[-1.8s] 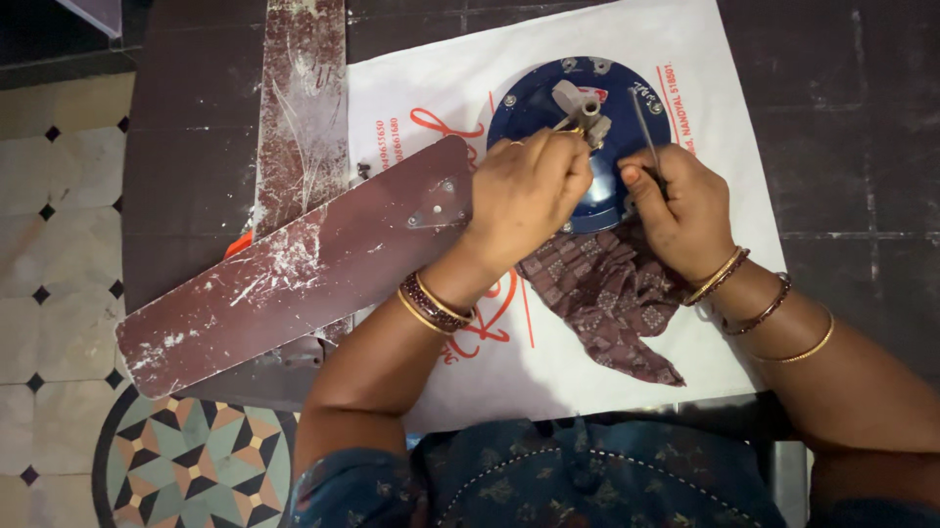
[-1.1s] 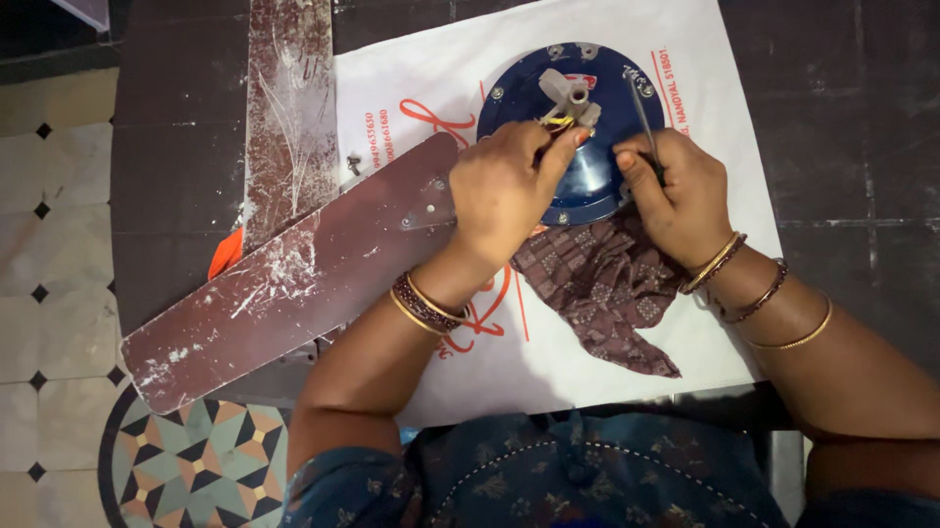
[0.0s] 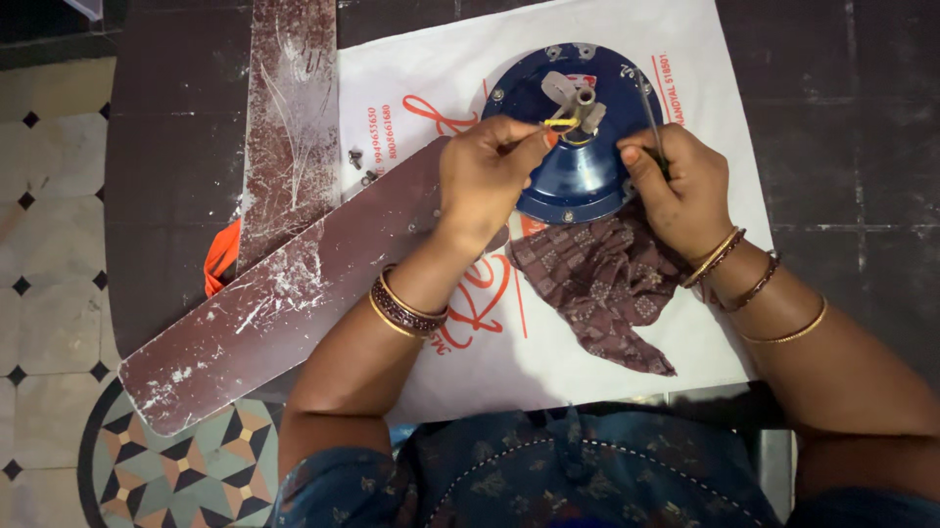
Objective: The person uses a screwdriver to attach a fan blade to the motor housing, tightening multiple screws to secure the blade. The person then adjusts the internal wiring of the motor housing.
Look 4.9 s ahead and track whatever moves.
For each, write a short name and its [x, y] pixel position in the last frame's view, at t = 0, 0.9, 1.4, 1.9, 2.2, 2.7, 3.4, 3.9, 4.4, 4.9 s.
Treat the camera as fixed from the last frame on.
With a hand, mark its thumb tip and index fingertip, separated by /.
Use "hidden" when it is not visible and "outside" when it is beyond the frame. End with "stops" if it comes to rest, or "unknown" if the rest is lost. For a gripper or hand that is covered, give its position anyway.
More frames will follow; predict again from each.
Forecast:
blue fan motor housing with attached blade: [573, 131] [550, 122] [540, 113] [534, 107] [539, 107] [543, 92] [540, 97] stops
green-handled screwdriver: [656, 141] [636, 125] [631, 96] [623, 82] [626, 47] [601, 69] [594, 68] [576, 72] stops
left hand: [551, 133]/[546, 136] [521, 140]/[498, 125] [571, 132]/[524, 20] [547, 127]/[523, 31] [545, 119]/[519, 28] [534, 113]/[505, 51] [531, 114]/[513, 64] [536, 118]/[510, 68] [531, 119]/[513, 68] [539, 117]/[512, 67]
right hand: [627, 149]/[630, 145] [584, 178]/[625, 137] [577, 173]/[614, 117] [583, 147]/[613, 102] [580, 86]/[602, 88] [572, 100]/[565, 88] [563, 92]/[565, 99] [555, 99]/[555, 110] stops

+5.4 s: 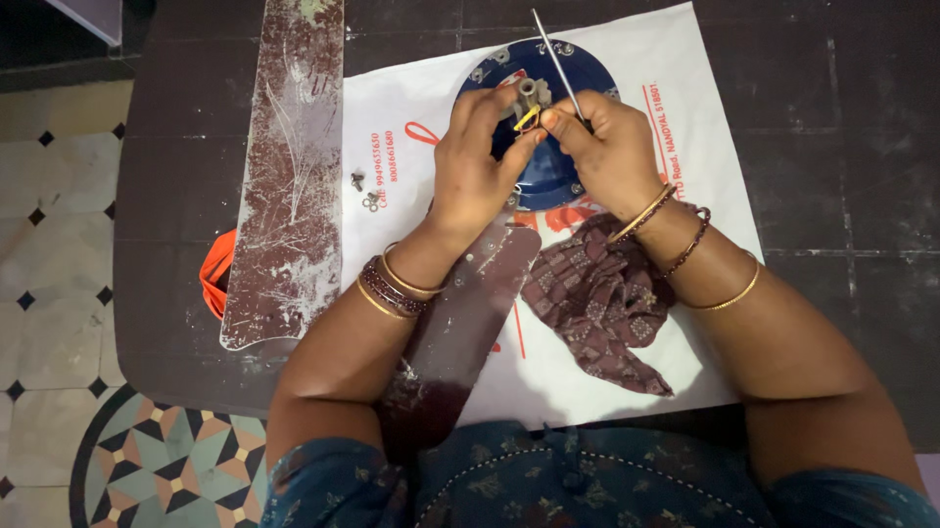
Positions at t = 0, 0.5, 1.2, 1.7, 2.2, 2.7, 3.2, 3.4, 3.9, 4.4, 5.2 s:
green-handled screwdriver: [568, 91] [574, 85] [570, 83] [570, 81] [639, 127] [636, 193] [606, 174] stops
left hand: [539, 135]/[515, 88] [535, 132]/[510, 86] [534, 128]/[508, 80] [534, 126]/[507, 79] [533, 120]/[502, 82] [535, 122]/[509, 79] [539, 121]/[515, 80] [538, 122]/[517, 78] [554, 120]/[519, 77] [542, 117]/[515, 78] [542, 116]/[517, 77]
right hand: [547, 113]/[550, 126] [563, 119]/[553, 122] [546, 111]/[544, 117] [545, 106]/[546, 114] [635, 143]/[621, 116] [638, 203]/[625, 144] [606, 213]/[601, 162] [604, 207]/[601, 157] stops

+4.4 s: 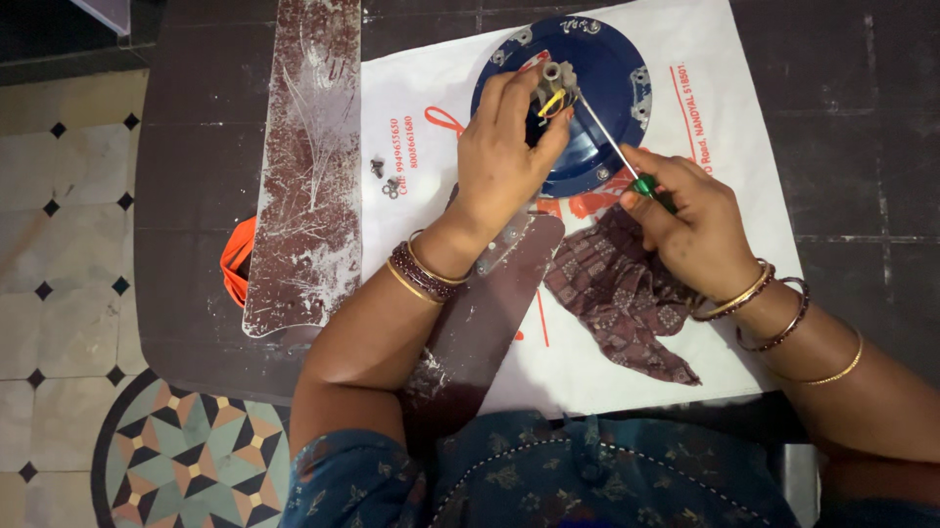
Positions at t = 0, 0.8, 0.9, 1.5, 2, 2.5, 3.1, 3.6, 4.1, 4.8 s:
green-handled screwdriver: [629, 167] [626, 168] [626, 168] [625, 169] [621, 166] [622, 167] [623, 138] [622, 147] [630, 158] [646, 158]
right hand: [626, 200]/[624, 150] [622, 200]/[621, 151] [622, 200]/[620, 151] [620, 199]/[619, 153] [621, 195]/[616, 151] [627, 178]/[623, 166] [641, 166]/[637, 136] [631, 176]/[641, 173] [639, 169]/[624, 153] [651, 181]/[646, 146]

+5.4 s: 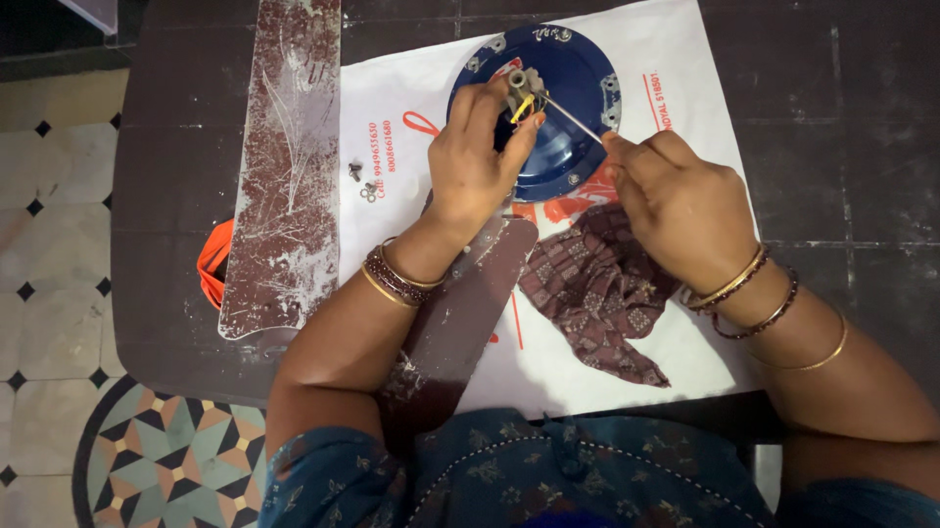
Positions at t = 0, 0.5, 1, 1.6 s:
green-handled screwdriver: [601, 142] [600, 149] [648, 149] [601, 135]
right hand: [613, 170]/[610, 140] [605, 166]/[603, 138] [648, 182]/[662, 148] [624, 173]/[611, 135]

